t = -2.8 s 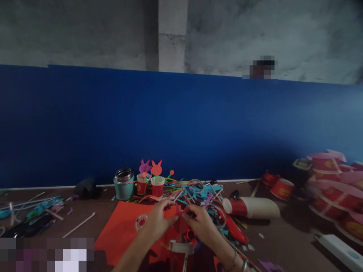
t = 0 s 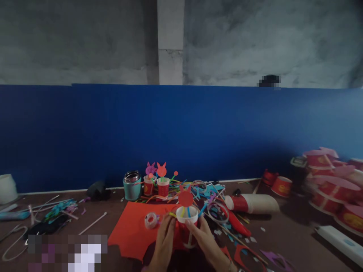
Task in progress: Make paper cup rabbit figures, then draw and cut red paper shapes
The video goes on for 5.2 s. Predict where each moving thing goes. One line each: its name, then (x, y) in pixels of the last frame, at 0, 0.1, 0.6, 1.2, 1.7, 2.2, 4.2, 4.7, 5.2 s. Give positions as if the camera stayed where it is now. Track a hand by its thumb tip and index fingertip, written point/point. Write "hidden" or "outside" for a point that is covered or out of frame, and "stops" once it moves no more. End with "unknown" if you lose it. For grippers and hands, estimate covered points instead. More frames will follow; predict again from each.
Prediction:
red paper cup rabbit figure with yellow and blue straw arms: (187, 224) (188, 225) (186, 231) (183, 231) (184, 237) (184, 234) (181, 225) (188, 224) (188, 226)
left hand: (176, 220)/(177, 213) (175, 218)/(178, 215) (173, 217)/(175, 221) (180, 231)/(178, 215) (188, 238)/(181, 211) (193, 242)/(183, 212) unknown
right hand: (186, 219)/(184, 206) (187, 219)/(185, 207) (186, 227)/(182, 212) (183, 231)/(179, 214) (186, 224)/(184, 219) (184, 225)/(184, 223) (186, 226)/(183, 210) (188, 224)/(187, 204) (186, 224)/(187, 205)

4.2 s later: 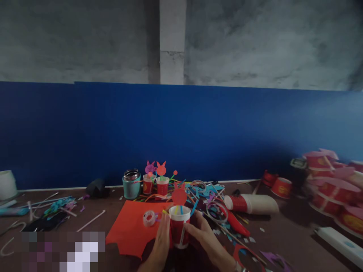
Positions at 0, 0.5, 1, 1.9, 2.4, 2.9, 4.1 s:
red paper cup rabbit figure with yellow and blue straw arms: (180, 224) (187, 223) (187, 225) (186, 225) (184, 224) (182, 229) (188, 232)
right hand: (185, 224)/(182, 209) (187, 222)/(186, 203) (185, 223)/(186, 204) (184, 224)/(185, 205) (182, 232)/(186, 205) (180, 241)/(180, 216) (200, 206)/(199, 212)

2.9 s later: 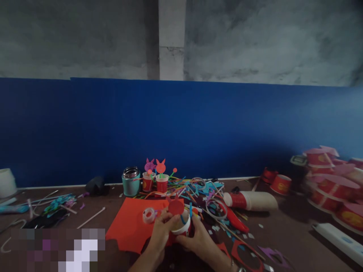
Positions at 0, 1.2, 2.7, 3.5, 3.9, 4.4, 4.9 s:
red paper cup rabbit figure with yellow and blue straw arms: (181, 225) (187, 228) (132, 221) (130, 219) stops
thin white double-sided tape roll: (217, 209) (217, 209) (217, 209) (217, 209) (215, 202) (214, 201) (215, 199)
left hand: (179, 214)/(178, 221) (185, 229)/(190, 217) (128, 216)/(119, 206) (177, 257)/(182, 235) (174, 255)/(179, 236) (175, 255)/(178, 235) (154, 238)/(166, 222)
right hand: (179, 237)/(179, 213) (199, 203)/(198, 209) (197, 215)/(196, 215) (206, 210)/(201, 209) (213, 201)/(207, 199) (215, 214)/(206, 207) (213, 206)/(207, 202)

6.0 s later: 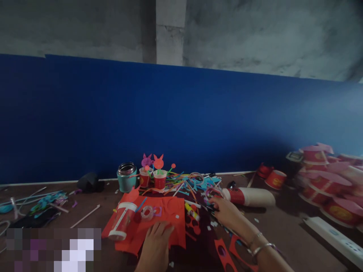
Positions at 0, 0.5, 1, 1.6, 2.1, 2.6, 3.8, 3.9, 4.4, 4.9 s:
small red paper cutout: hidden hidden hidden hidden (183, 223) (181, 218) (181, 215) (181, 215) (174, 218) (167, 211)
left hand: (162, 242)/(175, 229) (174, 245)/(181, 239) (174, 245)/(181, 238) (174, 244)/(181, 238) (180, 217)/(184, 219) (182, 216)/(181, 214) (184, 216)/(182, 221) (182, 215)/(180, 222) (174, 212)/(171, 219) (175, 210)/(173, 214)
right hand: (218, 212)/(209, 203) (213, 213)/(208, 205) (199, 208)/(191, 207) (200, 207)/(196, 207) (190, 220)/(184, 223) (199, 226)/(197, 225) (188, 215)/(179, 211) (186, 213)/(179, 209) (188, 204)/(184, 204) (212, 202)/(209, 199)

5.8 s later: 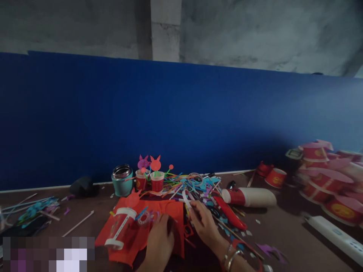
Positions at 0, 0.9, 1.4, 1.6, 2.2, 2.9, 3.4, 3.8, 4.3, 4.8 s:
thin white double-sided tape roll: (187, 202) (184, 207) (179, 210) (178, 214) (206, 198) (208, 201) stops
small red paper cutout: hidden hidden (175, 219) (174, 219) (163, 211) (170, 223) (173, 220) (174, 219) (175, 217) (167, 216)
left hand: (169, 226)/(173, 225) (176, 224)/(181, 218) (175, 220)/(177, 223) (174, 221)/(176, 223) (164, 209)/(166, 209) (167, 225)/(172, 219) (170, 222)/(174, 223) (173, 216)/(176, 223) (175, 217)/(177, 222) (173, 213)/(174, 220)
right hand: (190, 209)/(188, 208) (187, 219)/(181, 219) (184, 220)/(179, 224) (180, 219)/(177, 224) (201, 202)/(198, 200) (183, 210)/(182, 214) (180, 215)/(179, 220) (179, 215)/(178, 219) (177, 218)/(177, 214) (189, 201)/(187, 207)

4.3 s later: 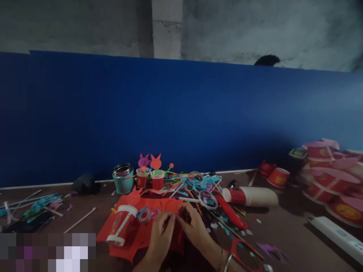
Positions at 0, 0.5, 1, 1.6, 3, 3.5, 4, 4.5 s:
yellow utility knife: hidden (190, 210) (182, 215) (181, 217) hidden hidden hidden hidden
small red paper cutout: (175, 215) (167, 214) (171, 213) (171, 215) (175, 216) stops
left hand: (175, 215)/(177, 220) (173, 211)/(174, 218) (168, 211)/(171, 210) (170, 214)/(174, 214) (174, 217)/(180, 217) stops
right hand: (177, 216)/(177, 212) (189, 200)/(187, 205) (183, 215)/(177, 208) (181, 218)/(174, 215) (180, 215)/(177, 218) (181, 214)/(178, 218) stops

